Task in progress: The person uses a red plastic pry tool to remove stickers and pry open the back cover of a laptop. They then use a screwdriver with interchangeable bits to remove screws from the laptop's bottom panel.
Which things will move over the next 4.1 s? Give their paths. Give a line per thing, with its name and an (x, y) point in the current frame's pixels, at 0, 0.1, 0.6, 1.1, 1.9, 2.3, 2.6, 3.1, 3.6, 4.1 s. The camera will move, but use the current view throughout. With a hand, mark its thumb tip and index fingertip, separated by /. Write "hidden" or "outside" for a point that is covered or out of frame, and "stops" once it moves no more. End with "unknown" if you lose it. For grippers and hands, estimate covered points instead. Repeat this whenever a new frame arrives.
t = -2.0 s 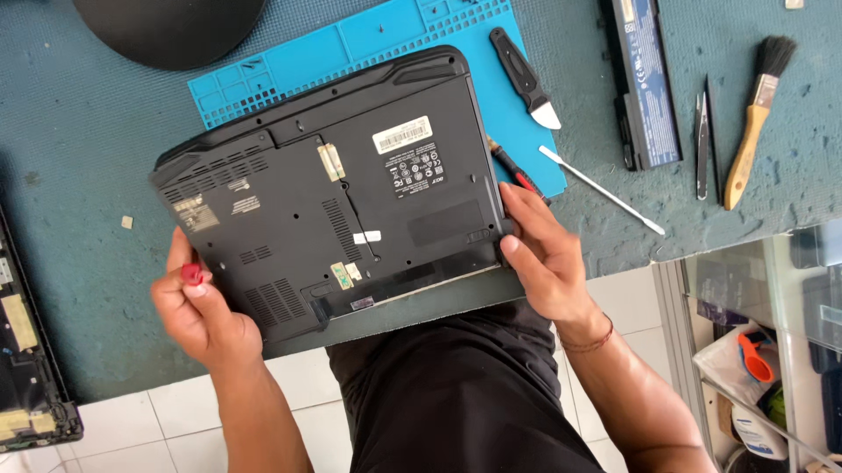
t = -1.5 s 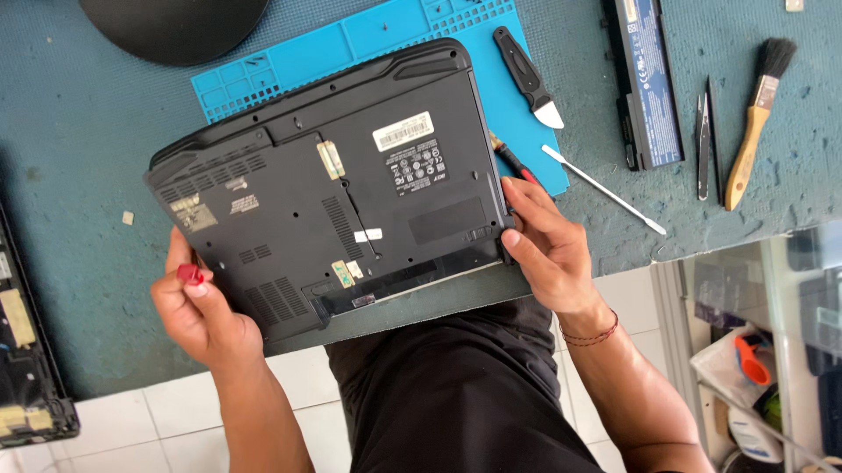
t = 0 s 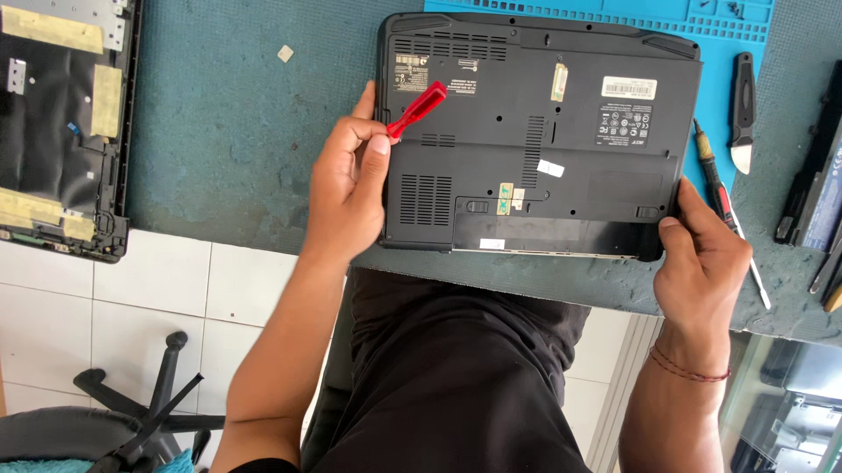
small red screwdriver: (405, 120) (400, 117) (434, 186) (490, 186) (421, 216) stops
black and red bit screwdriver: (713, 177) (713, 177) (715, 180) (711, 189) (383, 237) hidden hidden hidden hidden hidden
left hand: (383, 140)/(391, 146) (376, 138)/(384, 147) (406, 184)/(412, 185) (466, 174)/(468, 172) (375, 249)/(369, 231) (370, 245)/(369, 242) (365, 234)/(367, 242) (363, 238)/(356, 253) (374, 238)/(364, 238) (354, 240)/(365, 238)
right hand: (673, 222)/(681, 176) (673, 224)/(665, 178) (700, 209)/(728, 191) (732, 201)/(733, 193) (387, 225)/(400, 235) (403, 234)/(405, 251) (385, 258)/(383, 261) (372, 263)/(370, 289) (333, 276)/(326, 239) (379, 266)/(339, 281)

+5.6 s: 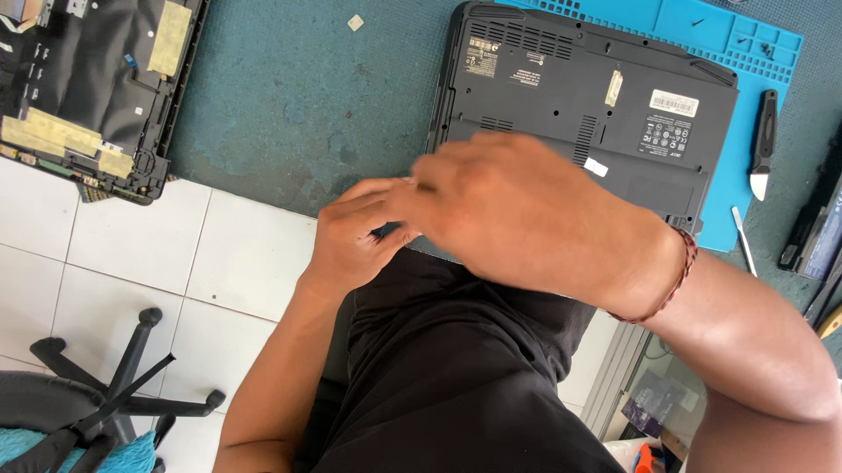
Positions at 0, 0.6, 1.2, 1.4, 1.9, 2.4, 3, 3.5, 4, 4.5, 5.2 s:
small red screwdriver: (529, 172) (529, 172) (529, 172) (529, 172) (529, 172) (529, 172) (529, 172) (529, 172) (529, 172) (549, 188) (757, 266)
black and red bit screwdriver: hidden hidden hidden hidden (538, 184) (628, 254) (735, 243) (723, 246) (716, 240) (727, 255) (777, 313)
left hand: (424, 220)/(417, 215) (423, 220)/(419, 211) (421, 213)/(421, 213) (432, 226)/(426, 210) (436, 222)/(418, 198) (566, 254)/(566, 250) (756, 65)/(703, 97) (722, 38)/(721, 42) (654, 119)/(658, 89) (548, 176)/(562, 180) (768, 260)/(813, 272)
right hand: (442, 208)/(404, 208) (436, 217)/(414, 210) (453, 236)/(406, 229) (442, 204)/(455, 218) (549, 153)/(556, 157) (666, 236)/(659, 246) (748, 257)/(749, 261) (732, 256)/(739, 263) (736, 252)/(735, 260) (747, 264)/(745, 279) (726, 279)/(749, 320)

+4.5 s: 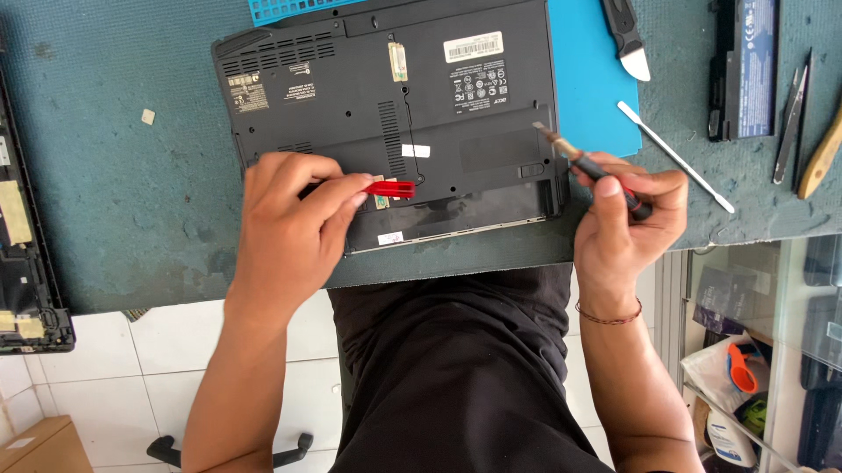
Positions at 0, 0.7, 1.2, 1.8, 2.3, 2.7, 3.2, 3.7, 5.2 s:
small red screwdriver: (375, 188) (613, 179) (613, 140) (609, 144) (609, 144) (609, 144) (609, 144) (609, 144) (591, 121)
black and red bit screwdriver: (595, 172) (674, 213) (631, 174) (532, 243) (519, 211) (507, 219) (492, 237) (501, 241) (583, 146)
left hand: (354, 183)/(367, 182) (597, 178)/(632, 179) (415, 234)/(406, 222) (453, 257)/(442, 254) (477, 269)/(465, 264) (472, 257)/(462, 262) (466, 251)/(457, 265) (464, 252)/(454, 269) (287, 266)/(268, 195)
right hand: (612, 176)/(628, 189) (610, 196)/(645, 234) (603, 163)/(624, 185) (531, 249)/(543, 216) (506, 220)/(545, 189) (492, 231)/(528, 201) (458, 250)/(507, 233) (459, 247)/(500, 228) (576, 152)/(594, 142)

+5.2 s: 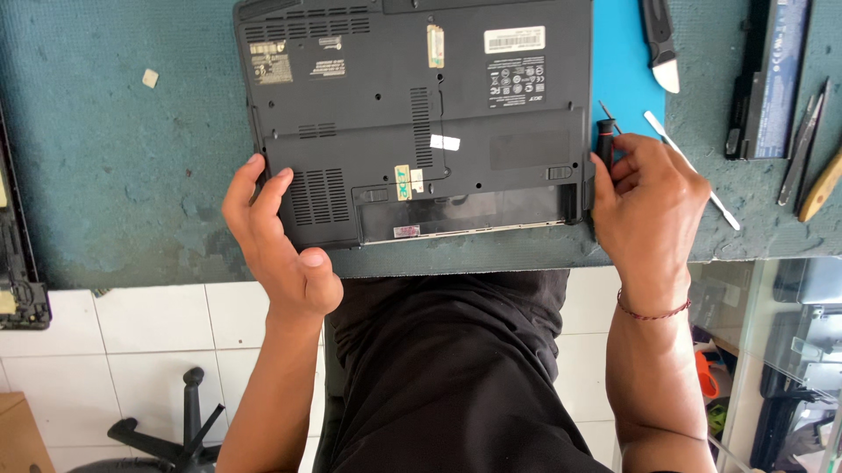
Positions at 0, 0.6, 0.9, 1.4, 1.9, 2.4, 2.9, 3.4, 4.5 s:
black laptop: (417, 116) (417, 116) (417, 116) (417, 116) (417, 116) (417, 116) (417, 116) (417, 116) (433, 99)
small red screwdriver: (614, 127) (673, 133) (507, 262) (492, 278) (491, 277) (625, 137) stops
black and red bit screwdriver: (604, 151) (598, 175) stops
left hand: (306, 253)/(285, 176) (334, 222)/(290, 179) (479, 279)/(464, 242) (490, 264)/(483, 251) (489, 260)/(482, 250) (292, 208)/(278, 179) (270, 264)/(266, 159) (193, 272)/(236, 161) (169, 333)/(214, 159)
right hand: (595, 157)/(615, 148) (677, 149)/(670, 141) (514, 265)/(499, 261) (499, 276)/(479, 266) (499, 275)/(486, 282) (630, 146)/(635, 156) (621, 157)/(633, 130) (538, 230)/(593, 125) (577, 215)/(614, 151)

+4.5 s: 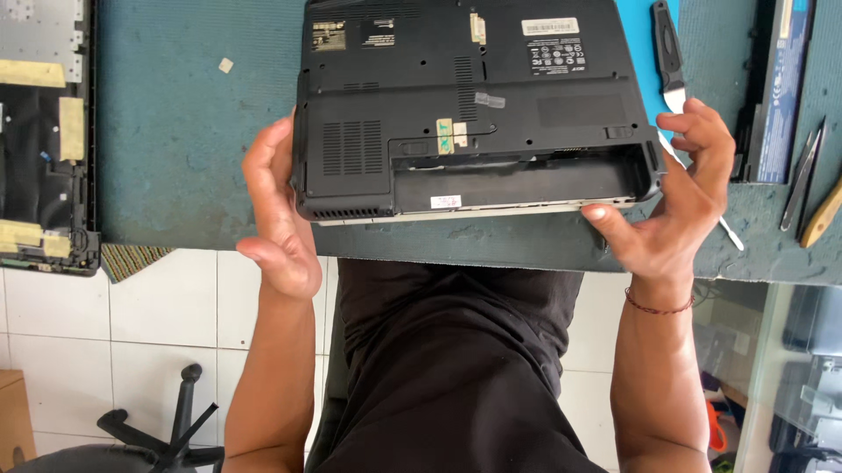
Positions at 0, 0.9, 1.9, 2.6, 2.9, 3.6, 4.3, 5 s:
black laptop: (471, 99) (460, 115) stops
cream tool drawer: hidden hidden hidden (705, 286) (709, 328) (734, 330) stops
left hand: (241, 249)/(289, 122) (288, 246)/(291, 130) (616, 324)/(605, 310) (618, 332)/(659, 285) (595, 300)/(611, 297) (565, 313)/(571, 324) (589, 323)/(595, 325) (604, 322)/(620, 285)
right hand: (592, 206)/(627, 158) (560, 235)/(607, 177) (714, 298)/(717, 305) (643, 283)/(633, 280) (650, 334)/(690, 353) (547, 308)/(544, 313) (564, 293)/(578, 310) (608, 314)/(597, 310)

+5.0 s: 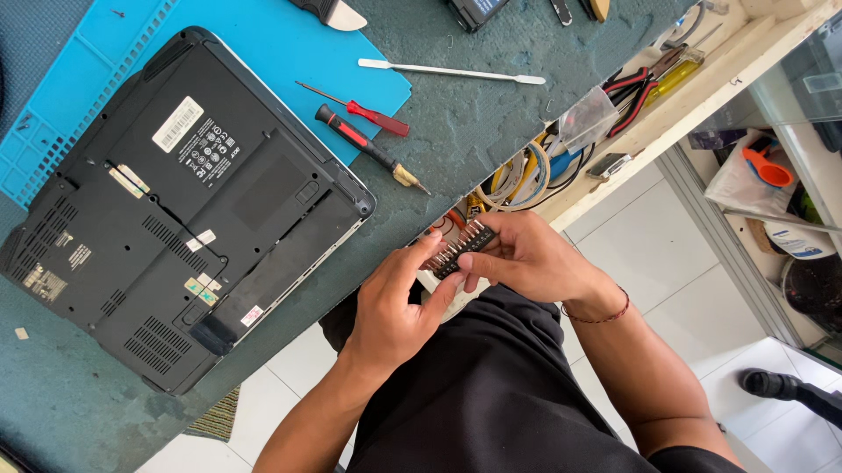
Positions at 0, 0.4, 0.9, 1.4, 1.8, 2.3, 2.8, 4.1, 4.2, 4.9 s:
black screwdriver bit holder: (462, 248) (465, 246) (458, 252) (452, 253) (465, 248) (478, 238) (490, 228) (446, 250) (442, 248) (386, 250)
roll of masking tape: (513, 176) (513, 176) (513, 176) (513, 176) (513, 176) (513, 176) (516, 174) (527, 162) (527, 162) hidden
left hand: (459, 272)/(438, 233) (461, 268)/(436, 230) (454, 271)/(432, 246) (450, 266)/(440, 255) (456, 267)/(461, 270) (471, 254)/(472, 258) (487, 246)/(475, 230) (434, 259)/(419, 228) (431, 258)/(416, 227) (378, 264)/(354, 243)
right hand: (455, 264)/(450, 263) (453, 262)/(450, 261) (458, 268)/(448, 252) (463, 258)/(455, 225) (514, 240)/(524, 247) (519, 242)/(533, 231) (501, 236)/(509, 221) (485, 278)/(537, 243) (477, 263)/(534, 232) (448, 214)/(505, 198)

